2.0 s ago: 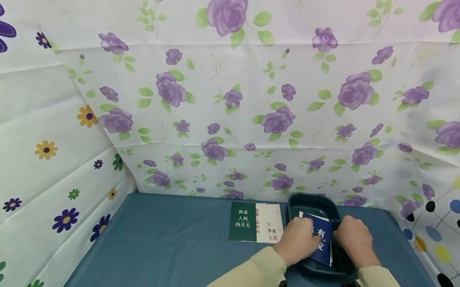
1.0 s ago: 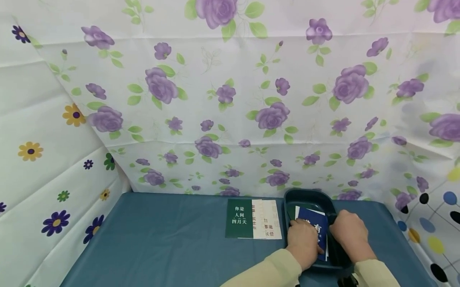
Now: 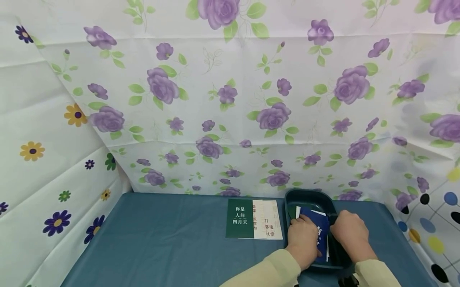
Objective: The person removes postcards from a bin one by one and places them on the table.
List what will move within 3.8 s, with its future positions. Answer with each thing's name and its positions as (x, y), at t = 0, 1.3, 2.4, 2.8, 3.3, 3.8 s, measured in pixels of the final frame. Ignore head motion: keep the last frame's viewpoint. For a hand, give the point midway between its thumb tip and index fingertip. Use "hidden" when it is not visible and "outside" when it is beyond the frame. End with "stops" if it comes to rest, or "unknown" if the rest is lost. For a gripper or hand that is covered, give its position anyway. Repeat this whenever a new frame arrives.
blue postcard reading 唯有热爱: (315, 232) (317, 229) (296, 204) (275, 199) (255, 195) (241, 195)
left hand: (307, 231) (304, 221) (283, 206) (262, 197) (242, 195) (228, 195)

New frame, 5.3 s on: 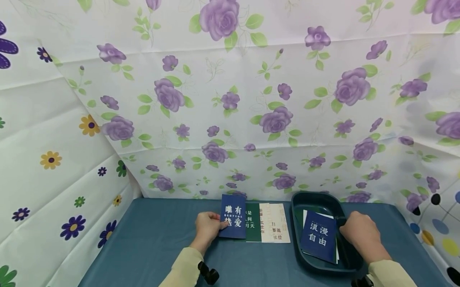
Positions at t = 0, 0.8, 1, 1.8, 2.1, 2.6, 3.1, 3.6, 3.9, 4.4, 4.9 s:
left hand: (223, 218) (225, 221) (226, 222) (227, 224) (226, 225) (228, 224) (237, 209) (276, 198) (299, 206) (312, 221) (315, 230)

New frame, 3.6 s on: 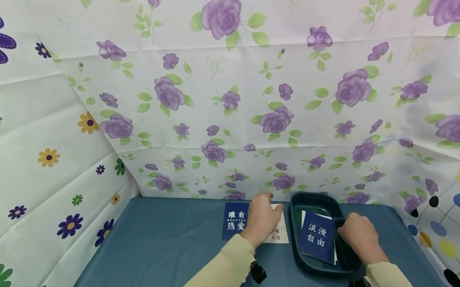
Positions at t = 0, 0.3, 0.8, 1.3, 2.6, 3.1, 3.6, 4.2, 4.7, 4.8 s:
blue postcard reading 浪漫自由: (316, 236) (316, 236) (316, 236) (323, 236) (324, 240) (325, 239) (324, 236) (286, 208) (226, 201) (219, 203)
left hand: (275, 198) (298, 206) (311, 221) (314, 230) (309, 227) (314, 230) (315, 227) (274, 203) (216, 198) (209, 200)

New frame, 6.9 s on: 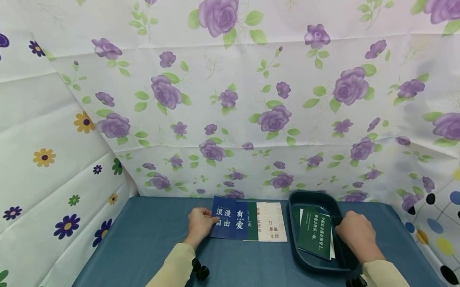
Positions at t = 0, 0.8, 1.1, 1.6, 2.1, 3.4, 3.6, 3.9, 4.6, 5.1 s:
left hand: (213, 213) (212, 218) (212, 218) (216, 212) (232, 202) (307, 219) (309, 228) (311, 234) (313, 234) (309, 228)

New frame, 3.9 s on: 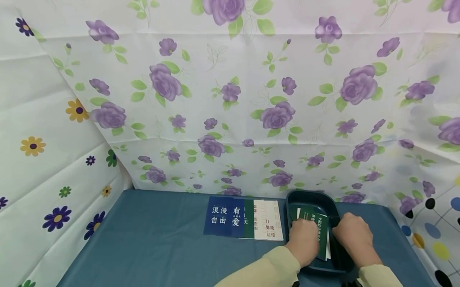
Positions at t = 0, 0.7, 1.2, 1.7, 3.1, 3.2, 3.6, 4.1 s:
green postcard with lines of small white text: (315, 232) (316, 233) (320, 235) (319, 235) (317, 231) (315, 229) (301, 214) (277, 201)
left hand: (309, 234) (310, 234) (307, 228) (309, 231) (304, 225) (300, 223) (286, 208) (264, 200)

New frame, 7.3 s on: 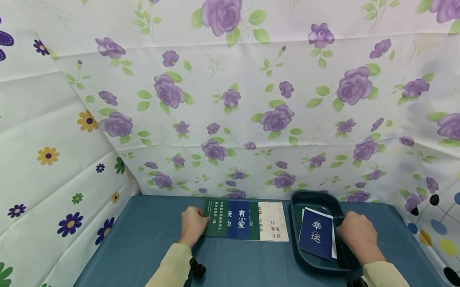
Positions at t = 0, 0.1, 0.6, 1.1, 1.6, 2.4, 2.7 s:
left hand: (205, 217) (205, 217) (205, 217) (205, 219) (221, 209) (289, 208) (305, 217)

